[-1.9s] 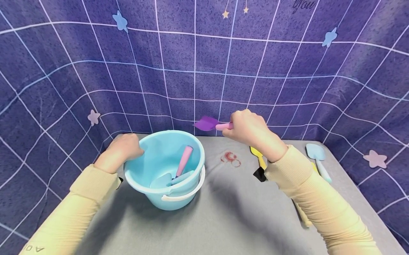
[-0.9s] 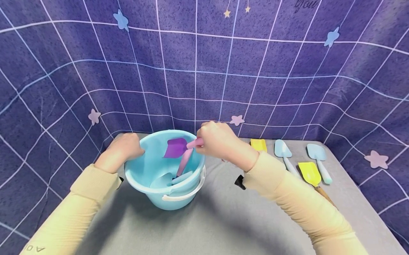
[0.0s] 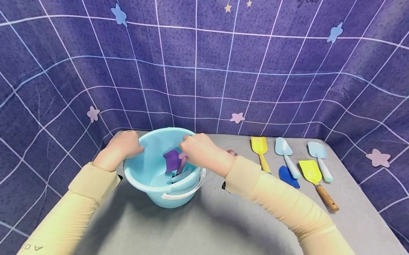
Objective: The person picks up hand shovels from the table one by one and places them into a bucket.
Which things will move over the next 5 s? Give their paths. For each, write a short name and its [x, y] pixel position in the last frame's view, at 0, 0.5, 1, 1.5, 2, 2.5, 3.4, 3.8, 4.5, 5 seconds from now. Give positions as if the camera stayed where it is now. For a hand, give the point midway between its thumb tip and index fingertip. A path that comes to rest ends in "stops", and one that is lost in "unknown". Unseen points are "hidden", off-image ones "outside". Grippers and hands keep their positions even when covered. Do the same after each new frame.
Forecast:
purple shovel with pink handle: [178, 159] [175, 161] [172, 165] [171, 169] stops
right hand: [182, 154] [178, 157] [175, 159] [172, 165] [174, 166] [174, 166] [212, 137] [232, 136] [255, 151] [261, 162]

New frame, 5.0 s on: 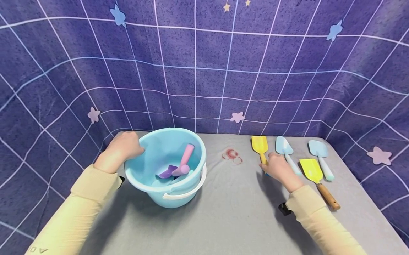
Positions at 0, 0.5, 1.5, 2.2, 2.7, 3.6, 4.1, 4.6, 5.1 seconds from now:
yellow shovel with blue-tipped yellow handle: [262, 154] [262, 155] [265, 154] [269, 151] [268, 148] [254, 133] [236, 127] [214, 133] [196, 146]
right hand: [261, 162] [261, 166] [265, 162] [270, 153] [270, 151] [262, 138] [248, 130] [230, 133] [212, 143]

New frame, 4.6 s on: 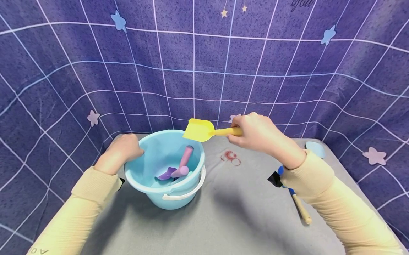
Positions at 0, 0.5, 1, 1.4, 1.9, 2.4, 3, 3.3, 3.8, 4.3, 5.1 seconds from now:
yellow shovel with blue-tipped yellow handle: [213, 132] [196, 144] [188, 156] [181, 161] [176, 166] [173, 167] [171, 170] [169, 170] stops
right hand: [228, 134] [210, 144] [199, 153] [192, 157] [184, 162] [176, 168] [174, 166] [171, 167] [169, 166] [174, 164] [193, 151]

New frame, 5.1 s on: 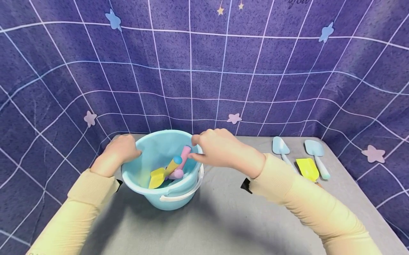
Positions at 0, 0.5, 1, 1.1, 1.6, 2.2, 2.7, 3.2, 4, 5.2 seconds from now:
dark blue shovel with wooden handle: [289, 185] [289, 185] [289, 185] [289, 185] [289, 185] [289, 185] [289, 185] [293, 190] [294, 189] [284, 175]
right hand: [190, 152] [217, 138] [240, 140] [243, 143] [260, 160] [278, 180] [291, 195] [295, 208] [302, 203] [300, 187]

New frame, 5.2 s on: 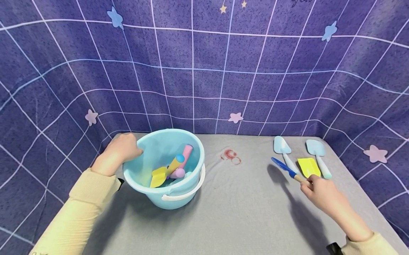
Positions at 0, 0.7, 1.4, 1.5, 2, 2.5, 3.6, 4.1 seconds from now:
dark blue shovel with wooden handle: [293, 174] [284, 158] [268, 141] [266, 139] [253, 131] [238, 130] [206, 145] [200, 149]
right hand: [302, 187] [294, 169] [282, 149] [281, 147] [269, 138] [253, 131] [218, 140] [204, 142]

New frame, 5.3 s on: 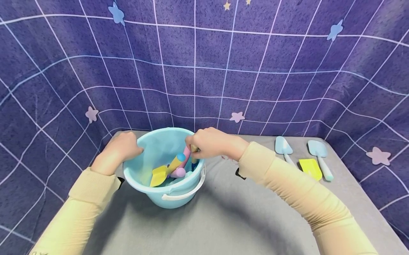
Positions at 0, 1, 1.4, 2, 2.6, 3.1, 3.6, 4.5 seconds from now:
right hand: [189, 152] [189, 159] [196, 161] [223, 154] [244, 158] [257, 162] [267, 169] [285, 167]

